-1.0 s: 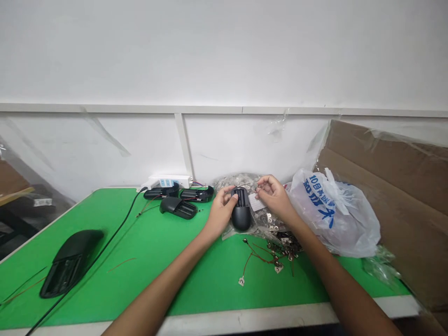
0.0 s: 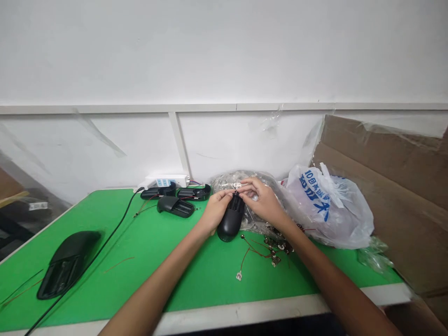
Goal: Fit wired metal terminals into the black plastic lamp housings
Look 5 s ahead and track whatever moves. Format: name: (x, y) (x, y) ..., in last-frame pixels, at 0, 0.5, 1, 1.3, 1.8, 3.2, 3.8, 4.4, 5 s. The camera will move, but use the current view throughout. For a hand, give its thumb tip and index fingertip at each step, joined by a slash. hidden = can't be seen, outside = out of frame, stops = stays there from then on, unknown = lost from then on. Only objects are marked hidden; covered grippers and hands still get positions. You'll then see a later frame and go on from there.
black plastic lamp housing: (231, 217) (230, 217) (230, 219) (230, 219) (231, 217) (231, 219) (232, 218) (232, 221) (216, 226)
left hand: (237, 193)/(238, 193) (236, 193)/(238, 194) (238, 192)/(237, 196) (238, 193)/(237, 195) (234, 191)/(235, 195) (238, 194)/(236, 195) (238, 194)/(235, 193) (237, 194)/(237, 196) (208, 185)/(229, 201)
right hand: (242, 195)/(239, 184) (241, 197)/(235, 193) (241, 198)/(235, 195) (241, 198)/(235, 195) (241, 197)/(237, 194) (241, 197)/(240, 200) (246, 194)/(239, 192) (245, 204)/(237, 202) (234, 212)/(228, 210)

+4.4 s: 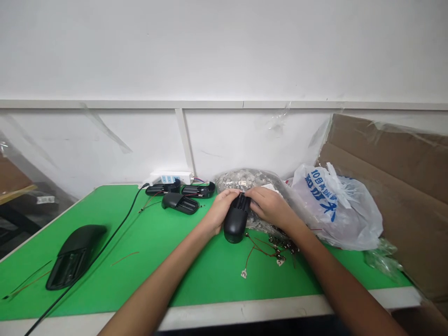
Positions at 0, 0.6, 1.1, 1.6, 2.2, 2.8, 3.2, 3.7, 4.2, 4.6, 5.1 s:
black plastic lamp housing: (237, 218) (222, 223) (239, 213) (240, 217) (240, 221) (236, 221) (235, 219) (236, 219) (239, 230) (237, 239) (243, 247)
left hand: (243, 191)/(242, 194) (214, 181)/(234, 199) (234, 197)/(238, 187) (236, 204)/(243, 195) (236, 206)/(244, 197) (234, 206)/(240, 197) (234, 209)/(241, 195) (236, 208)/(242, 195) (238, 208)/(237, 204) (234, 205)/(233, 205) (235, 206)/(234, 211)
right hand: (250, 201)/(242, 200) (239, 210)/(233, 207) (248, 201)/(242, 199) (252, 202)/(244, 197) (253, 203)/(245, 202) (252, 202)/(246, 203) (252, 206)/(245, 200) (253, 203)/(246, 202) (243, 211)/(235, 208) (242, 212)/(235, 207) (241, 217)/(236, 212)

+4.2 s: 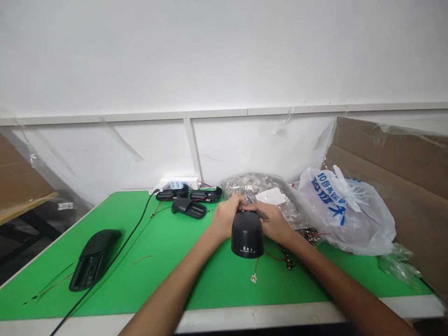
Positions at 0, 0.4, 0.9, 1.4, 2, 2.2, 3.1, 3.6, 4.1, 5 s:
black plastic lamp housing: (247, 233) (246, 243) (252, 250) (255, 251) (249, 247) (249, 247) (251, 244) (251, 241) (264, 199) (253, 202)
left hand: (246, 212)/(245, 208) (242, 208)/(240, 209) (243, 210)/(242, 215) (243, 210)/(241, 216) (242, 209)/(241, 213) (242, 209)/(241, 214) (242, 210)/(241, 214) (244, 209)/(244, 207) (243, 188)/(250, 198) (258, 214)/(251, 194)
right hand: (251, 214)/(243, 212) (250, 216)/(243, 211) (249, 220)/(245, 215) (250, 219)/(244, 215) (249, 218)/(244, 213) (249, 218)/(244, 212) (250, 218)/(242, 214) (252, 213)/(245, 208) (280, 189)/(271, 181) (268, 195)/(265, 194)

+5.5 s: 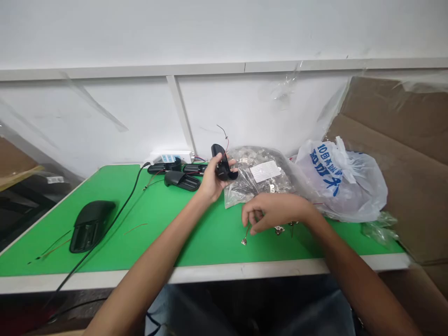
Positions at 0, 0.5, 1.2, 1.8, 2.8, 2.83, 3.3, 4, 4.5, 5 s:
black plastic lamp housing: (223, 163) (239, 177) (233, 170) (236, 172) (239, 179) (240, 180) (243, 185) (249, 183) (246, 183) (245, 181)
metal terminal with red wire: (247, 231) (243, 236) (269, 184) (267, 189) (270, 208) (270, 209) (269, 213) (266, 220) (264, 226) (266, 223)
left hand: (224, 153)/(229, 157) (246, 182)/(241, 161) (244, 172)/(240, 163) (253, 181)/(244, 172) (245, 186)/(247, 174) (244, 187)/(247, 175) (246, 199)/(249, 178) (252, 194)/(248, 170) (255, 194)/(248, 173) (254, 190)/(246, 169)
right hand: (253, 235)/(248, 229) (251, 235)/(248, 242) (277, 161)/(274, 157) (250, 171)/(251, 174) (244, 183)/(247, 186) (244, 184)/(247, 186) (244, 184)/(247, 188) (243, 178)/(245, 183) (245, 175)/(248, 185) (246, 173)/(249, 183)

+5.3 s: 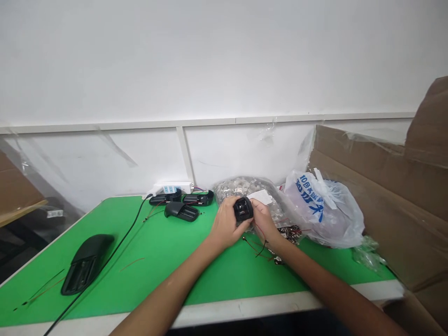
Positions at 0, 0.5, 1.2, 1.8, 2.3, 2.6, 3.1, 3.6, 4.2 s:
black plastic lamp housing: (243, 210) (243, 211) (242, 213) (243, 215) (243, 212) (244, 214) stops
metal terminal with red wire: (261, 250) (261, 251) (258, 255) (258, 256) (261, 256) (263, 257) (263, 258) (261, 258) (258, 260)
left hand: (248, 218)/(241, 198) (250, 221)/(242, 199) (249, 228)/(241, 201) (251, 229)/(243, 202) (251, 229)/(243, 201) (250, 232)/(245, 202) stops

